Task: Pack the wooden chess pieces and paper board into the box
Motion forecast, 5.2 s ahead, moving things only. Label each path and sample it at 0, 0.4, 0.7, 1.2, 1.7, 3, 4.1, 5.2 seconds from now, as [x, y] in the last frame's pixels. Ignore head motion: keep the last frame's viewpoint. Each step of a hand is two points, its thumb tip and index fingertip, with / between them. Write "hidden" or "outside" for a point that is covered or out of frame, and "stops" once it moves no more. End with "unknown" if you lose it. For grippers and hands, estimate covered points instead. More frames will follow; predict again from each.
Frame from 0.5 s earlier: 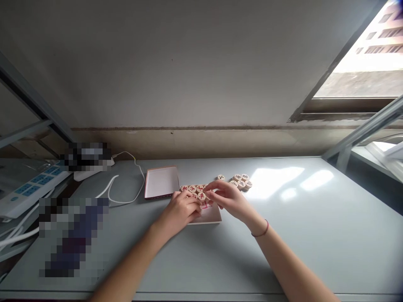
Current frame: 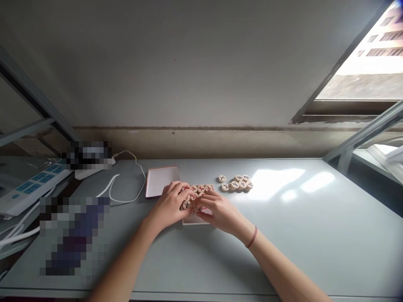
stacked wooden chess pieces: [222, 179] [222, 179] [222, 179] [225, 178] [238, 176] hidden [209, 199] [203, 204]
left hand: [191, 207]/[194, 198] [191, 207]/[196, 196] [192, 210]/[196, 195] [195, 208]/[198, 194] [194, 200]/[199, 192] [202, 196]/[205, 186] [204, 207]/[204, 209] [202, 211]/[204, 195]
right hand: [199, 211]/[195, 211] [196, 210]/[197, 210] [216, 181]/[216, 180] [223, 184]/[222, 183] [235, 177]/[236, 175] [223, 172]/[222, 166] [210, 202]/[208, 198] [248, 168]/[247, 170]

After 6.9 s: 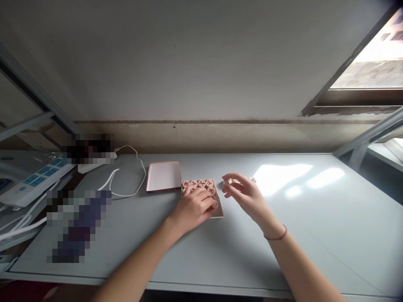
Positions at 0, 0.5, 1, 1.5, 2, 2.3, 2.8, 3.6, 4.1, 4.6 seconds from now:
chess box tray: [203, 200] [203, 200] [201, 193] stops
stacked wooden chess pieces: [228, 183] [214, 201] [213, 190] stops
stacked wooden chess pieces: [227, 182] [227, 182] [227, 182] [228, 181] [203, 187] [203, 191] [206, 191] [191, 200] [189, 201] hidden
left hand: [213, 206]/[214, 209] [204, 213]/[199, 213] [203, 210]/[200, 209] [207, 209]/[203, 205] [202, 195]/[205, 182] [196, 196]/[200, 190] [189, 205]/[192, 205] [184, 200]/[189, 189] [185, 195]/[191, 191] [190, 197]/[194, 195]
right hand: [224, 184]/[223, 181] [216, 206]/[215, 208] [220, 186]/[218, 178] [225, 181]/[222, 177] [202, 190]/[201, 185] [205, 192]/[204, 189] [208, 191]/[207, 188] [195, 202]/[189, 199] [206, 194]/[199, 193] [235, 182]/[229, 178]

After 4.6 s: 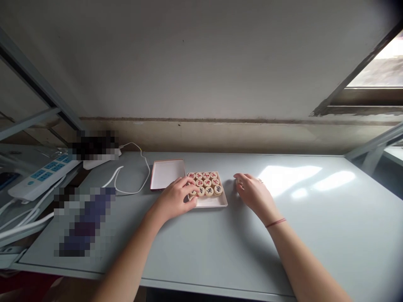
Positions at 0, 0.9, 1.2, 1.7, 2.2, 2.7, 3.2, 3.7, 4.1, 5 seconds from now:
stacked wooden chess pieces: [241, 182] [215, 190] [216, 190] [208, 201] [201, 200] stops
stacked wooden chess pieces: [251, 183] [251, 183] [251, 183] [251, 183] [251, 183] [248, 183] [209, 194] [221, 186] [220, 186] [219, 199]
left hand: [195, 196]/[199, 195] [206, 201]/[209, 200] [206, 204]/[207, 205] [205, 211]/[204, 200] [207, 213]/[207, 197] [209, 211]/[211, 198] [212, 198]/[215, 185] [214, 204]/[213, 206] [215, 204]/[216, 202] [211, 207]/[212, 203]
right hand: [240, 183]/[234, 178] [215, 189]/[215, 187] [215, 190]/[215, 187] [210, 202]/[211, 202] [222, 188]/[220, 182] [247, 183]/[242, 176] [210, 195]/[207, 191] [220, 185]/[218, 180] [219, 185]/[217, 181] [218, 202]/[220, 203]

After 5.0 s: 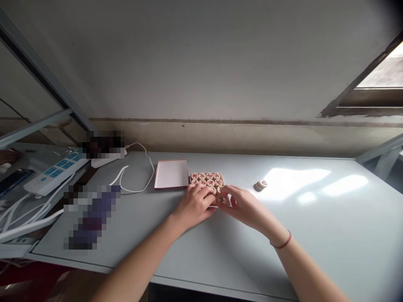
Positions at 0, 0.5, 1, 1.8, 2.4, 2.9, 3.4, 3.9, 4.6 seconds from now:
printed chess box lid: [171, 175] [171, 175] [171, 175] [171, 175] [171, 175] [171, 175] [171, 175] [170, 174] [208, 169]
stacked wooden chess pieces: [222, 199] [215, 199] hidden hidden hidden hidden [212, 194] [212, 194] hidden
stacked wooden chess pieces: [261, 185] [261, 185] [254, 185] [219, 190] [229, 182] [229, 193] [222, 193] [220, 194] hidden
left hand: [213, 207]/[214, 203] [214, 206]/[215, 196] [223, 211]/[220, 203] [220, 197]/[223, 185] [225, 201]/[222, 204] [224, 209]/[220, 196] [222, 205]/[215, 184] [188, 179]/[185, 183] [186, 173]/[191, 169]
right hand: [220, 202]/[223, 203] [218, 198]/[220, 204] [248, 186]/[249, 180] [217, 192]/[215, 189] [228, 178]/[227, 179] [226, 198]/[222, 195] [222, 199]/[219, 198] [221, 191]/[220, 183] [226, 181]/[224, 168]

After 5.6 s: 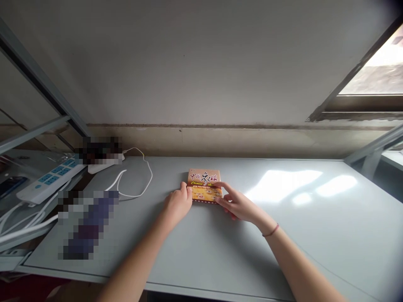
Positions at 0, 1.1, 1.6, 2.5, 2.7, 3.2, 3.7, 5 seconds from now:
printed chess box lid: [205, 185] [204, 184] [204, 184] [204, 184] [204, 184] [205, 185] [204, 181] [165, 182]
left hand: [187, 189]/[186, 192] [179, 168]/[182, 168] [179, 170]/[182, 168] [179, 171]/[182, 169] [179, 171]/[183, 169] [194, 172]/[196, 172] [201, 171]/[199, 172] [134, 146]/[125, 144]
right hand: [218, 197]/[212, 188] [224, 169]/[224, 173] [224, 170]/[225, 175] [224, 171]/[224, 175] [223, 171]/[225, 175] [224, 171]/[222, 181] [222, 168]/[214, 167] [220, 177]/[218, 179]

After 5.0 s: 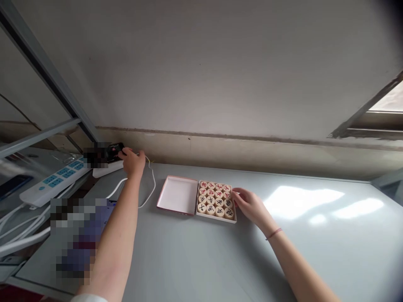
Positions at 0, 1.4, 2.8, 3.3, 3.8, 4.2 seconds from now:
left hand: [141, 152]/[132, 149] [177, 168]/[174, 161] [199, 190]/[200, 189] [205, 191]/[200, 193] [204, 193]/[201, 194] [207, 192]/[206, 193]
right hand: [231, 192]/[228, 193] [232, 192]/[229, 193] [230, 201]/[227, 206] [232, 205]/[229, 210] [232, 205]/[229, 210] [233, 198]/[230, 200]

